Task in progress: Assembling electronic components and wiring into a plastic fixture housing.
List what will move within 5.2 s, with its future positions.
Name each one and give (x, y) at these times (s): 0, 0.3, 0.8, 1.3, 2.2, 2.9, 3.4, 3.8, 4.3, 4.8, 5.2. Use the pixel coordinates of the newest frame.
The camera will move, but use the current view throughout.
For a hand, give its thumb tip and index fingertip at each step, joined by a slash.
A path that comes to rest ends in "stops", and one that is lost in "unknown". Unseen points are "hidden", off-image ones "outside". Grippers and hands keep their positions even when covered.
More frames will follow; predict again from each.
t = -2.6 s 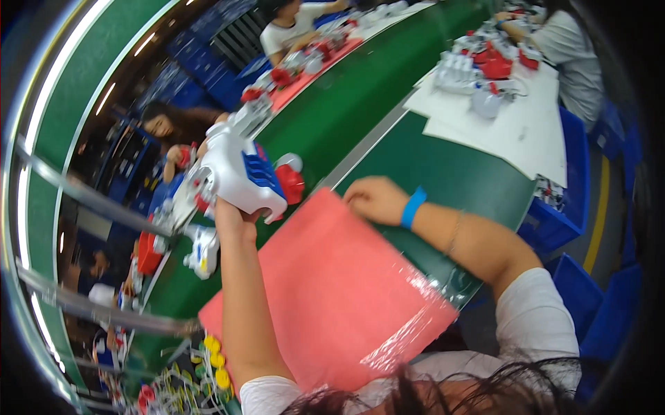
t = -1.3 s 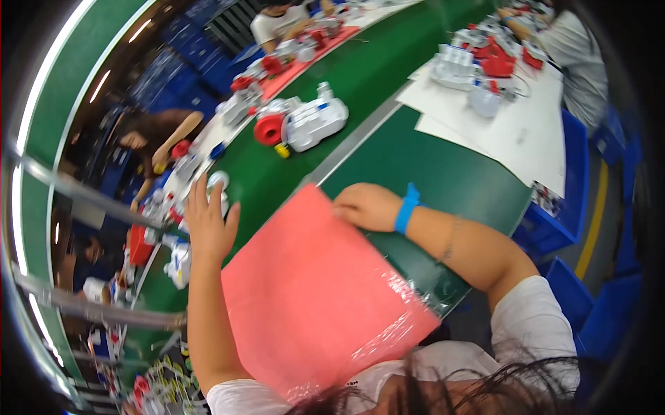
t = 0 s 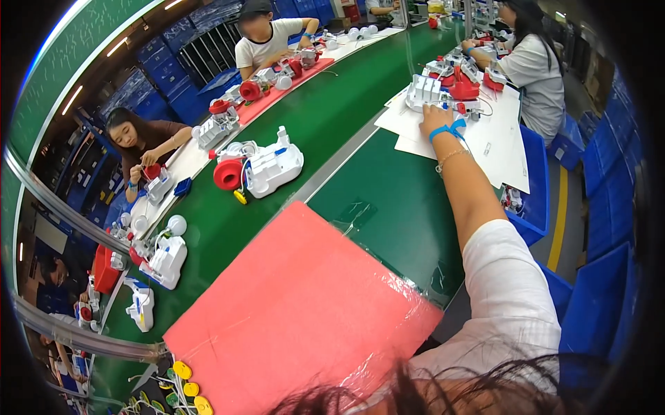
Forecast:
white plastic housing with circuit board: (426, 94) (424, 95) (411, 105) (365, 124) (300, 369) (282, 379) (270, 382) stops
red nozzle and motor assembly: (463, 89) (463, 89) (463, 89) (417, 109) (258, 297) (258, 297) (258, 297) (266, 286) (216, 323) (210, 318) (198, 335)
white bulb with wire: (462, 121) (462, 121) (462, 121) (404, 161) (327, 334) (290, 310) (349, 282) (354, 259) (320, 259) (317, 243) (317, 243)
left hand: (226, 407)/outside (226, 414)/outside (227, 414)/(215, 405) outside/(220, 410) (308, 406)/(284, 379) (260, 409)/(266, 385) (220, 358)/(219, 336) (285, 308)/(247, 266) (227, 339)/(191, 317) (212, 343)/(190, 314) (220, 346)/(191, 329)
right hand: (423, 123)/(427, 108) (423, 119)/(429, 107) (414, 132)/(427, 117) (391, 130)/(403, 122) (354, 342)/(329, 306) (318, 306)/(284, 276) (368, 286)/(338, 281) (368, 267)/(342, 254) (315, 276)/(288, 258) (231, 309)/(221, 275) (232, 335)/(210, 302)

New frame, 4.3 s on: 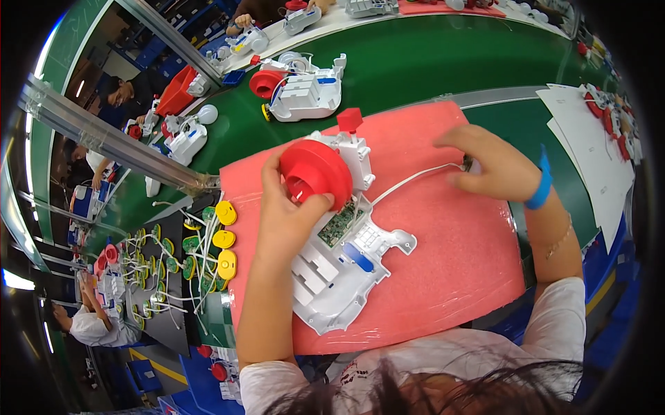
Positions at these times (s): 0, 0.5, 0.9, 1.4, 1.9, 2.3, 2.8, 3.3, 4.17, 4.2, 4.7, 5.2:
red nozzle and motor assembly: (325, 169) (319, 161) (298, 173) (302, 173) (320, 165) (320, 165) (317, 165) (318, 164) (318, 165) (318, 166) (322, 171) (324, 170)
white bulb with wire: (473, 166) (473, 150) stops
left hand: (331, 193)/(290, 151) (304, 191)/(288, 148) (318, 198)/(278, 166) (295, 183)/(281, 173) (334, 192)/(296, 154) (335, 192)/(296, 152) (337, 193)/(295, 151) (337, 193)/(295, 150) (338, 194)/(295, 150) (338, 194)/(295, 150) (335, 199)/(300, 156) (339, 200)/(299, 152)
right hand: (462, 179)/(443, 145) (357, 161)/(357, 121) (362, 188)/(342, 138) (359, 230)/(358, 216) (362, 220)/(356, 217) (362, 217)/(356, 214) (365, 217)/(358, 214) (366, 217)/(358, 213) (365, 218)/(358, 216) (364, 218)/(358, 216) (357, 228)/(353, 217) (356, 227)/(352, 218)

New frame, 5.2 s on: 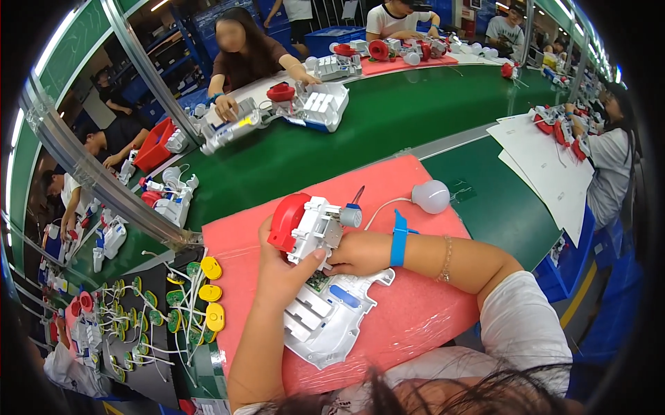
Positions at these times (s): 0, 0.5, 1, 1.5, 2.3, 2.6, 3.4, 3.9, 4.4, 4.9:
red nozzle and motor assembly: (308, 226) (310, 229) (325, 233) (325, 233) (325, 227) (326, 231) (298, 232) (304, 220) (304, 225) (307, 229)
left hand: (322, 251)/(284, 211) (325, 253)/(285, 214) (336, 264)/(295, 218) (334, 263)/(295, 217) (335, 258)/(294, 214) (337, 261)/(296, 221) (294, 246)/(274, 225) (290, 231)/(279, 212) (305, 248)/(277, 212) (308, 252)/(282, 214)
right hand: (336, 275)/(331, 268) (342, 275)/(335, 269) (351, 275)/(342, 270) (344, 271)/(340, 264) (357, 270)/(349, 267) (355, 271)/(350, 266) (330, 262)/(334, 261) (337, 269)/(333, 268) (343, 266)/(338, 264) (343, 267)/(337, 266)

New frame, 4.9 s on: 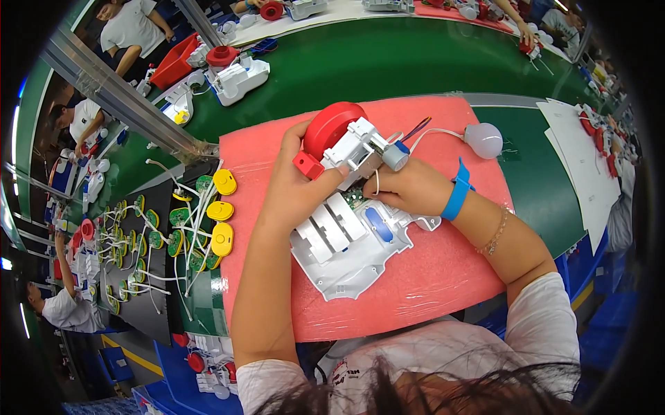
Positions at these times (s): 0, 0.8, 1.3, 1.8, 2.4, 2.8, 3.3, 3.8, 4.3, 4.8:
red nozzle and motor assembly: (347, 143) (349, 144) (324, 140) stops
yellow disc with circuit board and cable: hidden (202, 185) (202, 185) (206, 188) (153, 114) (103, 113) (293, 53) (306, 119) (301, 133) (312, 139)
left hand: (346, 169)/(319, 123) (349, 168)/(320, 124) (286, 155)/(253, 138) (211, 197)/(204, 193) (157, 138)/(153, 125) (122, 131)/(107, 125) (308, 108)/(281, 74) (313, 144)/(291, 109) (308, 156)/(283, 121) (313, 165)/(297, 122)
right hand: (378, 197)/(371, 194) (390, 196)/(371, 197) (401, 174)/(380, 172) (406, 168)/(387, 169) (407, 174)/(389, 175) (402, 173)/(384, 171) (373, 211)/(345, 201) (352, 199)/(343, 195) (351, 204)/(346, 199) (352, 204)/(345, 204)

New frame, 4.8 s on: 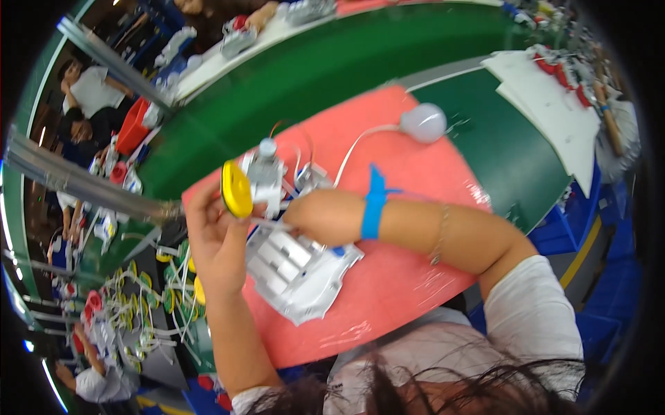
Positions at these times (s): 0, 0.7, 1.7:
white plastic housing with circuit board: (299, 265) (293, 232) (282, 50)
red nozzle and motor assembly: (264, 176) (264, 176) (241, 76)
yellow disc with circuit board and cable: (236, 190) (245, 220) (251, 56)
left hand: (242, 213)/(218, 179) (271, 244)/(246, 206) (279, 42)/(243, 64)
right hand: (304, 231)/(298, 232) (363, 148)/(351, 143) (384, 142)/(377, 139)

